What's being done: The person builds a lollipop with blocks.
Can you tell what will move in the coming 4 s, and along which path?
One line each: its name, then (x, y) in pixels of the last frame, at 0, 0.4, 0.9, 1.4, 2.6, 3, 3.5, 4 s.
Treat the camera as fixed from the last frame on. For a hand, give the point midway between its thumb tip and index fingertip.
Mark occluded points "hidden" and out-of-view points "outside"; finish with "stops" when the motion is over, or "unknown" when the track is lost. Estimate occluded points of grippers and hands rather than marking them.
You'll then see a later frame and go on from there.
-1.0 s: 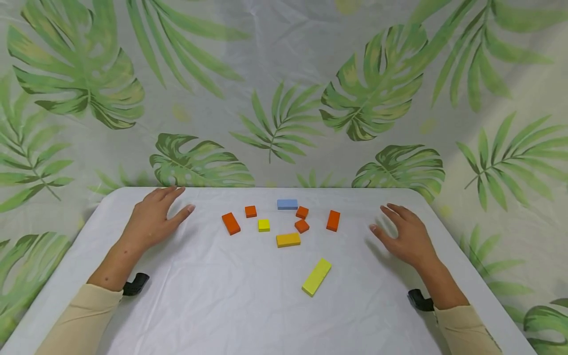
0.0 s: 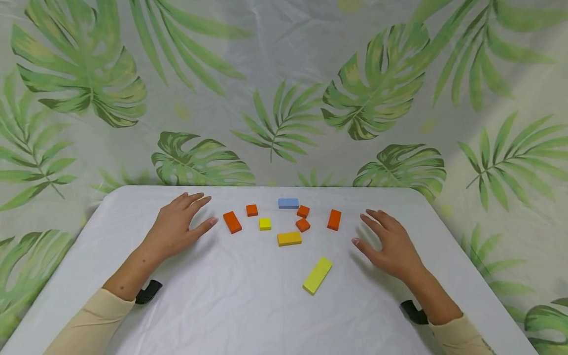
left hand: (217, 209) (224, 213) (236, 222) (247, 227) (285, 244) (293, 252) stops
right hand: (361, 228) (355, 233) (345, 242) (332, 254) (316, 288) stops

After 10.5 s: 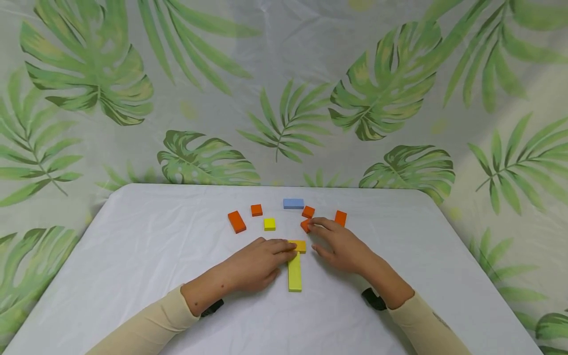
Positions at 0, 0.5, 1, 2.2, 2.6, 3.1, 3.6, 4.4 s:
small red-orange square block: (307, 226) (307, 227) (307, 226) (304, 230) (302, 230) (300, 233) stops
right hand: (314, 238) (310, 232) (311, 233) (309, 237) (309, 237) (307, 240) (305, 243) (304, 244)

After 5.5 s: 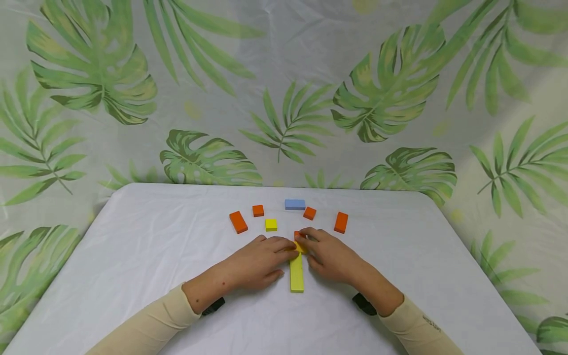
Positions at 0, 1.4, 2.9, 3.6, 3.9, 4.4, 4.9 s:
small yellow square block: (272, 225) (274, 225) (283, 230) (286, 232) (288, 234) stops
left hand: (295, 261) (275, 237) (283, 242) (286, 245) (287, 246) stops

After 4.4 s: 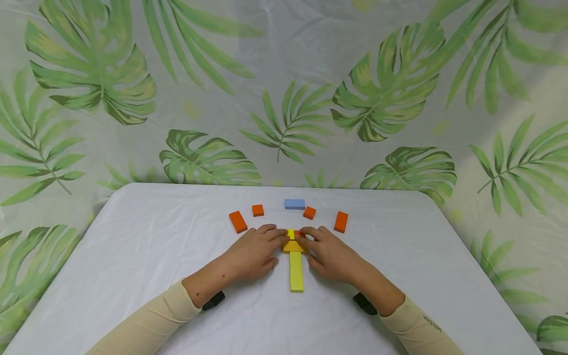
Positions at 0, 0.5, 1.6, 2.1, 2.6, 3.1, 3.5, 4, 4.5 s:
right hand: (305, 246) (305, 246) (307, 242) (315, 227) (315, 218) (315, 222) (316, 222) (313, 224) (312, 225)

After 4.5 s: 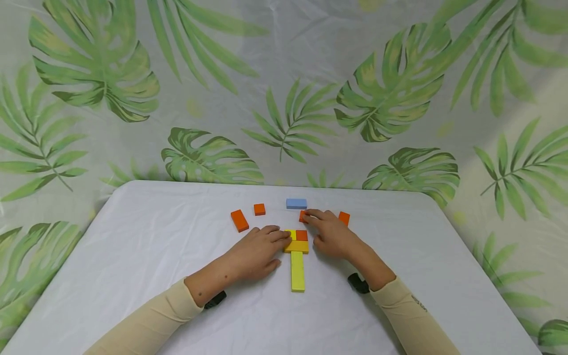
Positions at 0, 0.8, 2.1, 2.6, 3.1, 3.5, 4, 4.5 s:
left hand: (290, 250) (290, 250) (290, 250) (290, 250) (290, 249) (285, 238) (277, 228) (271, 223)

